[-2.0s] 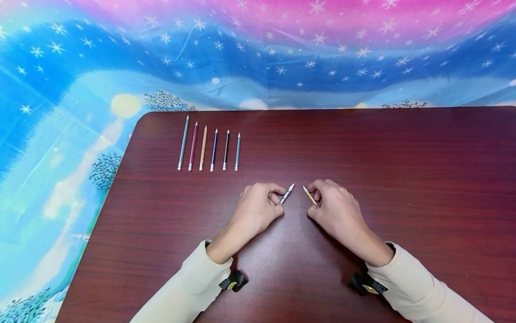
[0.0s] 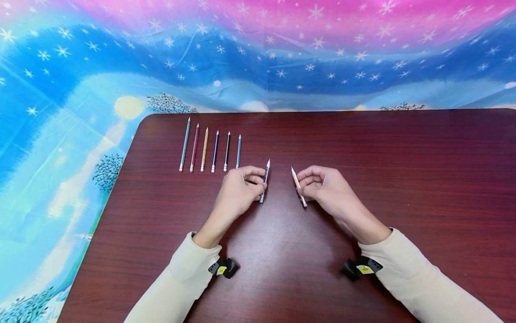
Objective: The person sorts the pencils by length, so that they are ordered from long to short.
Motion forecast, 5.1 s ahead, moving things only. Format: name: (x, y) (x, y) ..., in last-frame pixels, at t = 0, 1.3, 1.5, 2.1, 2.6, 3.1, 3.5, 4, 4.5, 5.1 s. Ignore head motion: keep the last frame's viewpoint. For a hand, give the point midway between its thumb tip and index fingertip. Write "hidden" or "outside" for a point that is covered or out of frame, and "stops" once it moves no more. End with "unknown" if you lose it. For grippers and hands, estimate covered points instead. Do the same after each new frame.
short dark blue pencil: (265, 181) (250, 153) stops
short yellow pencil: (299, 188) (286, 165) (286, 165) (287, 164) (286, 165) (285, 165) stops
left hand: (268, 181) (253, 151) stops
right hand: (301, 187) (287, 164) (288, 164) (288, 163) (287, 164) (287, 165) (287, 165) (287, 165) (287, 165) (284, 168)

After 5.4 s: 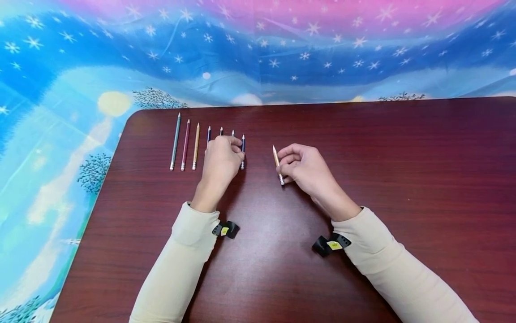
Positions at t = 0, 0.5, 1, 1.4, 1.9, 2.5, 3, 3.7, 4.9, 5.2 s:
short yellow pencil: (278, 165) (278, 165) (278, 166) (277, 166) (267, 164) (258, 154) (250, 154) (246, 155) (254, 153) (254, 153)
right hand: (280, 165) (280, 164) (279, 165) (279, 165) (270, 163) (260, 153) (258, 150) (253, 148) stops

